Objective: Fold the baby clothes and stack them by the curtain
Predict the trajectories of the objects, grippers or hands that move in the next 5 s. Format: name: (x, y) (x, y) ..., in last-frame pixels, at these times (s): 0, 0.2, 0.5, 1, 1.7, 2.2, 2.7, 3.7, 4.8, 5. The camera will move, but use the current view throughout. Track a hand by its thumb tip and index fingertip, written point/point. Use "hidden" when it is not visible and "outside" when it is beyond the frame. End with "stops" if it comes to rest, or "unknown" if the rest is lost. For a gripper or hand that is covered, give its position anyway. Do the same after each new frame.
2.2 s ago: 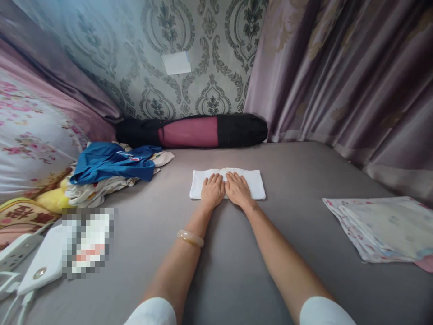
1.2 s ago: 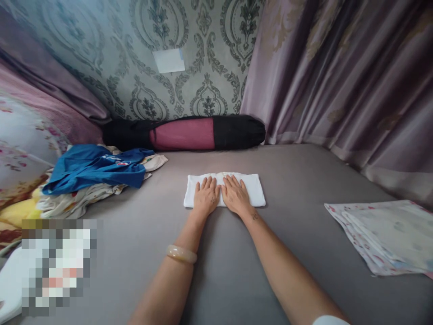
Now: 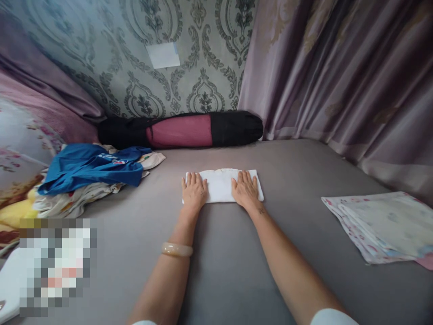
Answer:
left hand: (205, 181)/(199, 175) (205, 182)/(198, 176) (203, 181)/(196, 175) (198, 182)/(191, 175) (186, 174)/(187, 173) (171, 172)/(179, 176) (172, 174)/(179, 177) (169, 179)/(174, 178) (170, 180)/(173, 178) (168, 180)/(170, 179)
right hand: (233, 179)/(240, 172) (233, 180)/(240, 173) (237, 178)/(243, 172) (243, 178)/(251, 172) (240, 177)/(246, 170) (232, 179)/(237, 171) (226, 182)/(230, 174) (206, 182)/(210, 174) (192, 184)/(199, 174) (186, 184)/(190, 173)

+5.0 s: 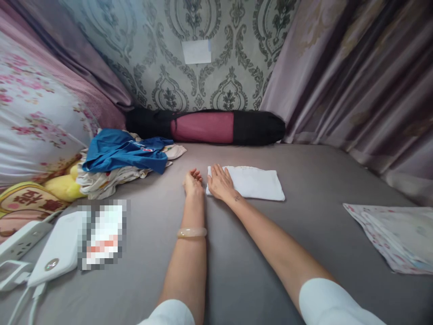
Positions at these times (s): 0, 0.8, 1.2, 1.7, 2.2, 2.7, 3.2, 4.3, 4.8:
folded white baby garment: (245, 182) (245, 182) (245, 182) (245, 182) (245, 182) (245, 182) (245, 182) (244, 182) (251, 168)
left hand: (192, 171)/(194, 170) (215, 167)/(216, 165) (221, 174)/(223, 170) (233, 180)/(234, 174) (232, 177)/(229, 171) (232, 176)/(230, 171) (232, 177)/(227, 172) (222, 170)/(224, 170) (220, 163)/(226, 158)
right hand: (209, 176)/(213, 167) (221, 175)/(223, 166) (226, 177)/(226, 169) (240, 178)/(240, 170) (251, 176)/(253, 169) (255, 177)/(256, 170) (261, 177)/(262, 172) (267, 174)/(262, 170) (284, 167)/(277, 163)

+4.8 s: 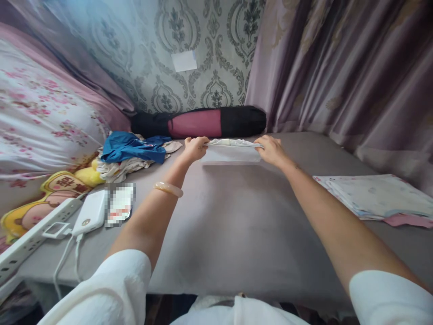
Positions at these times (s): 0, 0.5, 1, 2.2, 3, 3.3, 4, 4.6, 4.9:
folded white baby garment: (231, 151) (231, 179) stops
left hand: (205, 148)/(210, 145) (200, 186)/(210, 181) (222, 181)/(221, 175) (225, 187)/(222, 177) (230, 178)/(230, 170) (230, 180)/(229, 171) (224, 175)/(223, 167) (223, 175)/(222, 169) (219, 173)/(215, 167)
right hand: (257, 148)/(252, 146) (262, 186)/(253, 184) (234, 178)/(233, 170) (229, 183)/(230, 173) (233, 185)/(233, 174) (232, 185)/(232, 174) (229, 176)/(228, 167) (227, 177)/(226, 168) (233, 176)/(235, 168)

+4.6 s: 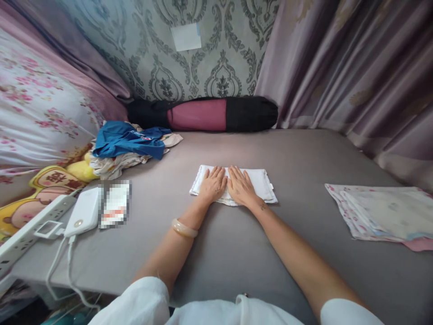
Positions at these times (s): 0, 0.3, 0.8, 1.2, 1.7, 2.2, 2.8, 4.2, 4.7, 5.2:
left hand: (226, 177)/(225, 169) (222, 175)/(217, 167) (220, 175)/(216, 167) (219, 176)/(215, 169) (215, 176)/(211, 168) (209, 175)/(203, 166) (213, 173)/(212, 167) (177, 165)/(184, 169) stops
right hand: (230, 180)/(229, 169) (237, 179)/(239, 169) (240, 179)/(242, 169) unknown

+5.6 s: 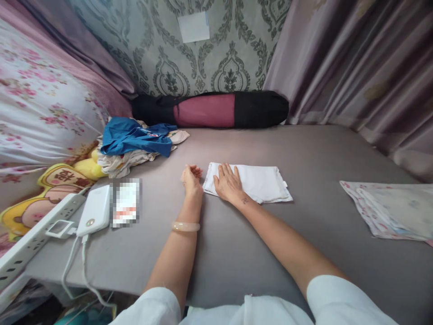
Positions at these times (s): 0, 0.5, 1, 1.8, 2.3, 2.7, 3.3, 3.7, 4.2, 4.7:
left hand: (188, 164)/(194, 167) (187, 164)/(193, 167) (190, 162)/(197, 167) (221, 176)/(226, 169) (232, 177)/(236, 171) (235, 178)/(235, 170) (239, 181)/(235, 169) (244, 188)/(238, 171) (232, 176)/(225, 165) (225, 174)/(217, 166)
right hand: (215, 176)/(219, 165) (211, 173)/(214, 163) (209, 174)/(211, 164) (226, 174)/(225, 165) (236, 174)/(237, 166) (244, 174)/(246, 164) (249, 176)/(252, 166) (255, 176)/(260, 168) (263, 175)/(270, 167) (266, 177)/(270, 168)

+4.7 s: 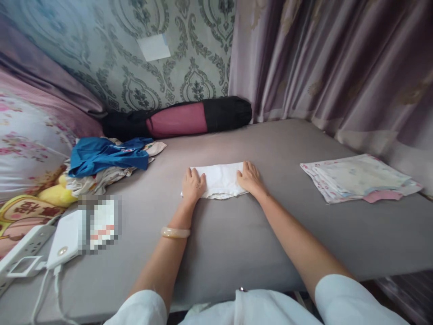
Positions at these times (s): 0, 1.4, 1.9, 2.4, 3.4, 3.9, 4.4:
folded white baby garment: (221, 180) (241, 180) (311, 177) (359, 168) (362, 175) (354, 175) (351, 177)
left hand: (203, 175)/(195, 169) (219, 169)/(211, 172) (283, 167)/(276, 171) (326, 167)/(320, 170) (334, 179)/(326, 183) (342, 183)/(323, 174) (336, 188)/(327, 184)
right hand: (240, 171)/(243, 163) (270, 173)/(272, 177) (343, 168)/(344, 173) (398, 156)/(388, 157) (401, 160)/(398, 160) (383, 168)/(387, 165) (382, 168)/(386, 169)

